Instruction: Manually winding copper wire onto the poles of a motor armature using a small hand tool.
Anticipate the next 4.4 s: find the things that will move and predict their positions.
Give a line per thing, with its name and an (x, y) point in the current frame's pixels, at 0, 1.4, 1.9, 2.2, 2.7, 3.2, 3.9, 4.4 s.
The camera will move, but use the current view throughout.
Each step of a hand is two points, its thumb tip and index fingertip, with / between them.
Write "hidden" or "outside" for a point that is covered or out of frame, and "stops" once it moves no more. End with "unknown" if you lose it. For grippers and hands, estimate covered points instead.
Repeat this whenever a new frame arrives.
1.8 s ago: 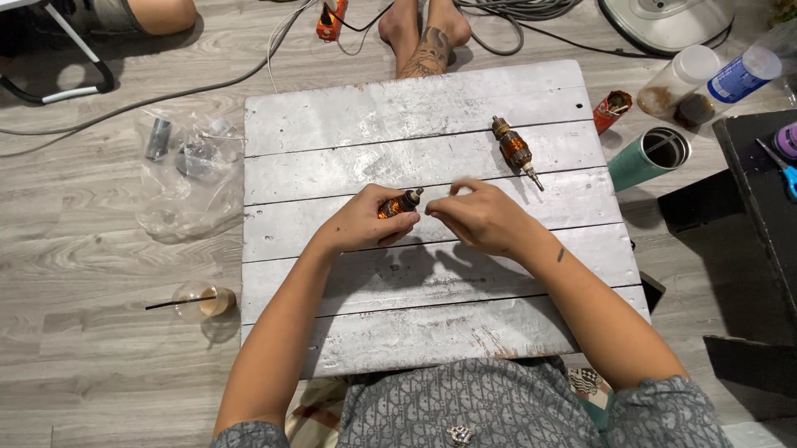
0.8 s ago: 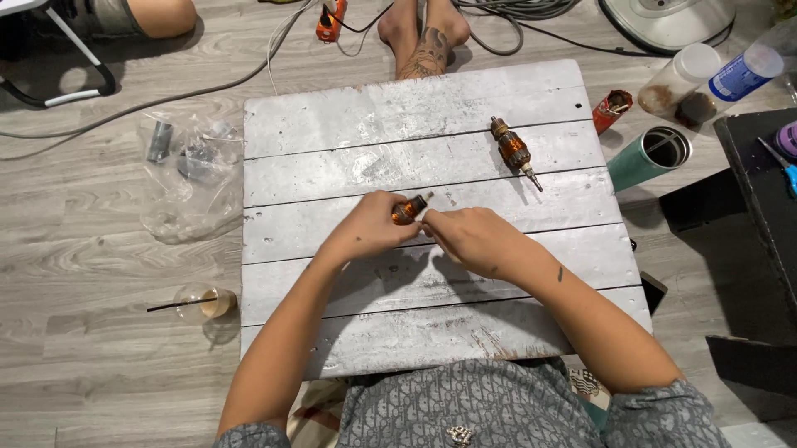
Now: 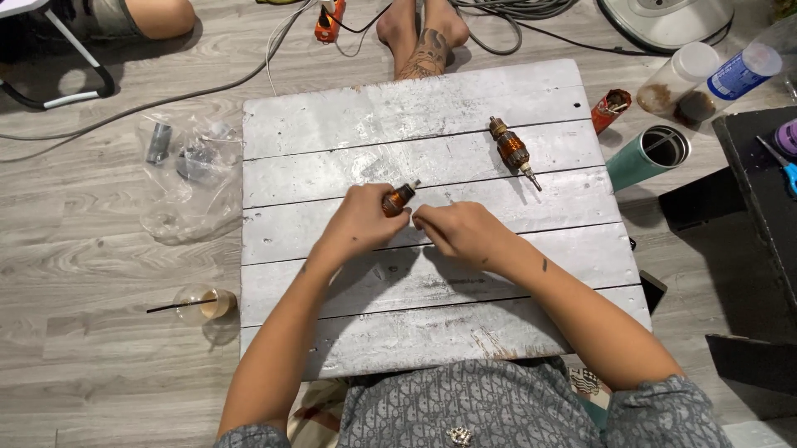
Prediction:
copper-wound motor armature: (396, 199) (422, 246) (419, 182) (423, 181) (426, 181) (420, 178) (348, 207) (303, 184)
copper-wound motor armature: (512, 151) (512, 151) (512, 151) (512, 151) (512, 151) (512, 140) (458, 169) (469, 164)
left hand: (406, 212)/(393, 217) (429, 259)/(408, 263) (431, 199)/(414, 204) (440, 197)/(428, 204) (443, 185)/(436, 206) (438, 179)/(433, 203) (368, 212)/(362, 227) (324, 181)/(326, 205)
right hand: (425, 222)/(421, 221) (431, 211)/(428, 214) (442, 200)/(437, 196) (453, 186)/(450, 193) (482, 171)/(477, 149) (503, 153)/(513, 129) (466, 175)/(464, 145) (474, 175)/(470, 148)

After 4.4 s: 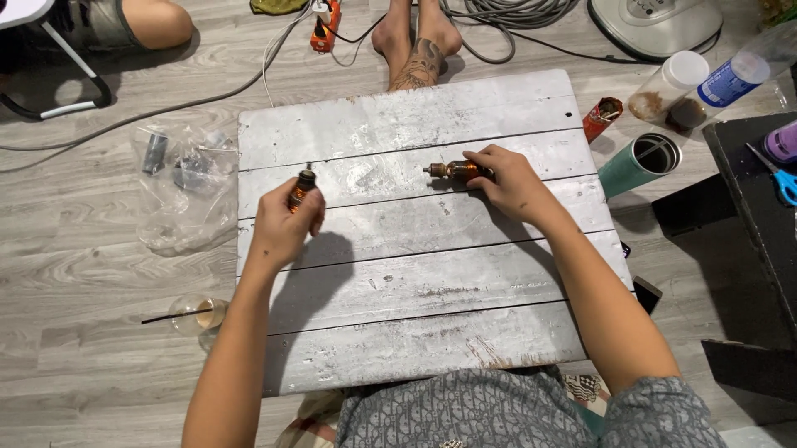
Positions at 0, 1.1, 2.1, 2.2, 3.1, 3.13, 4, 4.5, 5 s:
copper-wound motor armature: (300, 193) (264, 204) (416, 243) (411, 230) (390, 227) (391, 234) (402, 265) (393, 235) (395, 227)
copper-wound motor armature: (464, 172) (509, 153) stops
left hand: (321, 189)/(323, 214) (284, 197)/(288, 216) (430, 261)/(407, 269) (424, 246)/(406, 258) (399, 241)/(394, 237) (400, 248)/(395, 244) (398, 280)/(395, 276) (399, 249)/(388, 250) (403, 249)/(389, 252)
right hand: (470, 183)/(466, 156) (439, 180)/(414, 117) (446, 226)/(436, 232) (439, 238)/(433, 241) (425, 235)/(413, 240) (426, 234)/(412, 237) (424, 230)/(418, 232) (423, 232)/(418, 241) (419, 253)/(413, 258)

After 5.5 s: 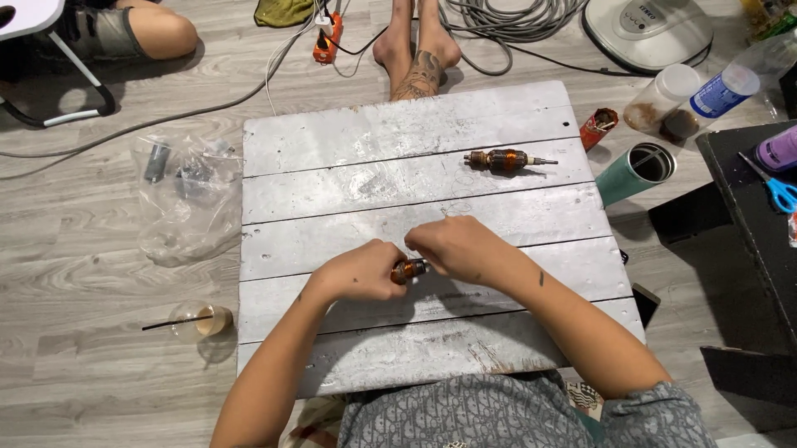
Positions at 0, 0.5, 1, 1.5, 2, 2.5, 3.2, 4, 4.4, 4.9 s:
copper-wound motor armature: (407, 269) (389, 236) (401, 255) (399, 261) (396, 226) (407, 260) (389, 226) (388, 227) (408, 264) (386, 224)
left hand: (404, 287)/(388, 290) (399, 251)/(388, 253) (407, 270)/(393, 274) (404, 276)/(402, 273) (403, 243)/(392, 246) (406, 275)/(394, 277) (401, 240)/(390, 239) (400, 241)/(386, 244) (403, 278)/(390, 283) (396, 241)/(383, 239)

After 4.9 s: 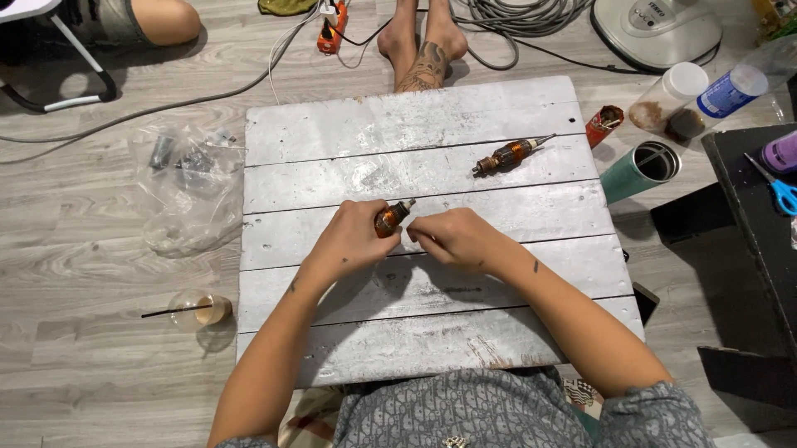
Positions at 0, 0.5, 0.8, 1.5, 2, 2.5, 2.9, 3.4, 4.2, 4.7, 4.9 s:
copper-wound motor armature: (390, 218) (401, 244) (391, 232) (390, 244) (393, 223) (413, 258) (398, 218) (401, 217) (351, 180) (314, 169) (316, 176)
copper-wound motor armature: (511, 154) (511, 154) (511, 154) (511, 154) (511, 154) (511, 154) (511, 154) (511, 154) (488, 172) (482, 159) (482, 155)
left hand: (400, 234)/(387, 232) (403, 257)/(394, 264) (398, 243)/(394, 243) (389, 261)/(386, 260) (398, 240)/(383, 245) (410, 274)/(394, 277) (400, 235)/(387, 241) (417, 222)/(396, 236) (366, 177)/(364, 203) (332, 160)/(339, 190) (337, 171)/(341, 194)
right hand: (418, 233)/(414, 234) (416, 239)/(420, 246) (420, 229)/(416, 231) (418, 236)/(411, 232) (412, 237)/(410, 238) (424, 217)/(427, 219) (415, 231)/(420, 232) (423, 227)/(425, 225) (515, 169)/(497, 149) (510, 161)/(497, 145) (506, 165)/(495, 139)

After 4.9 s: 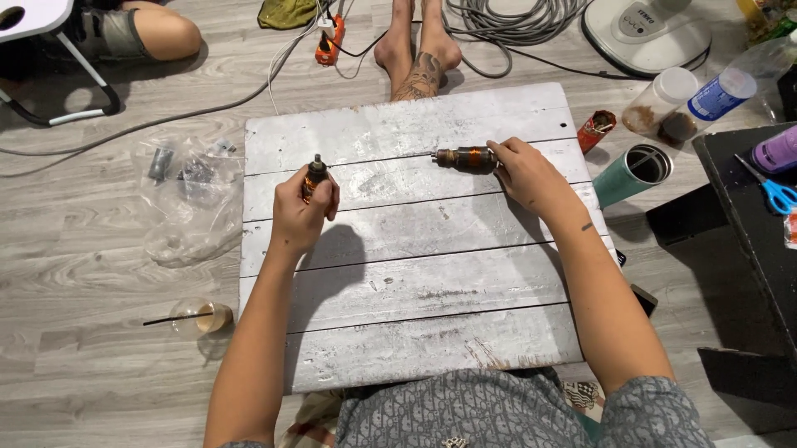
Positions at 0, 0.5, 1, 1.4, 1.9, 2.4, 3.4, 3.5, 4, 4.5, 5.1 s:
copper-wound motor armature: (313, 182) (336, 202) (321, 190) (319, 190) (357, 212) (422, 250) (422, 252) (422, 251) (399, 218) (389, 197) (351, 190)
copper-wound motor armature: (473, 159) (472, 153) (498, 149) (493, 153) (493, 153) (493, 153) (493, 153) (493, 153) (493, 153) (493, 153) (499, 163)
left hand: (333, 177)/(337, 200) (353, 206)/(356, 218) (341, 191)/(343, 211) (339, 192)/(340, 213) (374, 212)/(370, 225) (430, 265)/(402, 260) (436, 267)/(405, 275) (438, 264)/(403, 272) (417, 221)/(398, 240) (399, 196)/(397, 221) (345, 177)/(361, 189)
right hand: (499, 169)/(488, 144) (497, 161)/(496, 135) (503, 174)/(515, 181) (486, 166)/(510, 142) (400, 221)/(391, 225) (426, 225)/(433, 229) (432, 219)/(431, 221) (428, 225)/(423, 226) (416, 221)/(416, 219) (444, 199)/(439, 181) (526, 160)/(501, 150)

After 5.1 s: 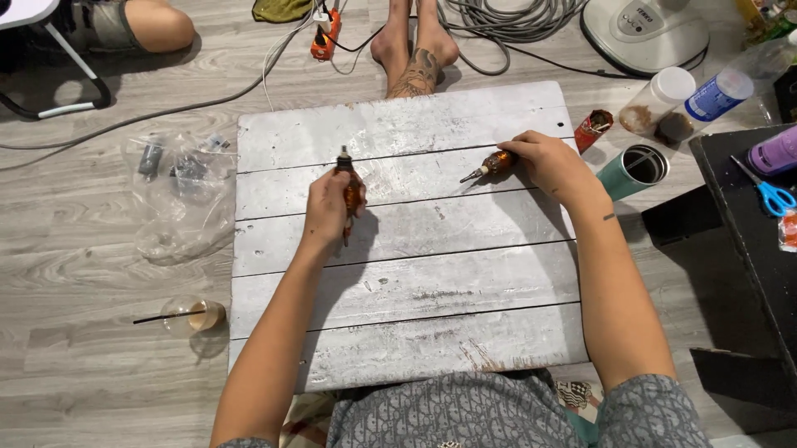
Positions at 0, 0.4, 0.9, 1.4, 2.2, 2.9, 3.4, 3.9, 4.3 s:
copper-wound motor armature: (349, 188) (283, 173) (188, 172) (345, 190) (410, 266) (409, 263) (390, 249) (374, 217) (397, 264)
copper-wound motor armature: (499, 162) (509, 151) (519, 144) stops
left hand: (342, 175)/(359, 187) (270, 152)/(293, 159) (160, 152)/(189, 156) (356, 183)/(359, 211) (416, 290)/(394, 286) (405, 283)/(391, 283) (400, 270)/(391, 268) (382, 234)/(377, 235) (399, 286)/(388, 284)
right hand: (526, 158)/(501, 147) (537, 148)/(517, 137) (540, 158)/(530, 129) (373, 209)/(364, 179) (416, 223)/(418, 228) (412, 226)/(414, 231) (414, 224)/(412, 225) (408, 238)/(408, 241) (406, 212)/(404, 214)

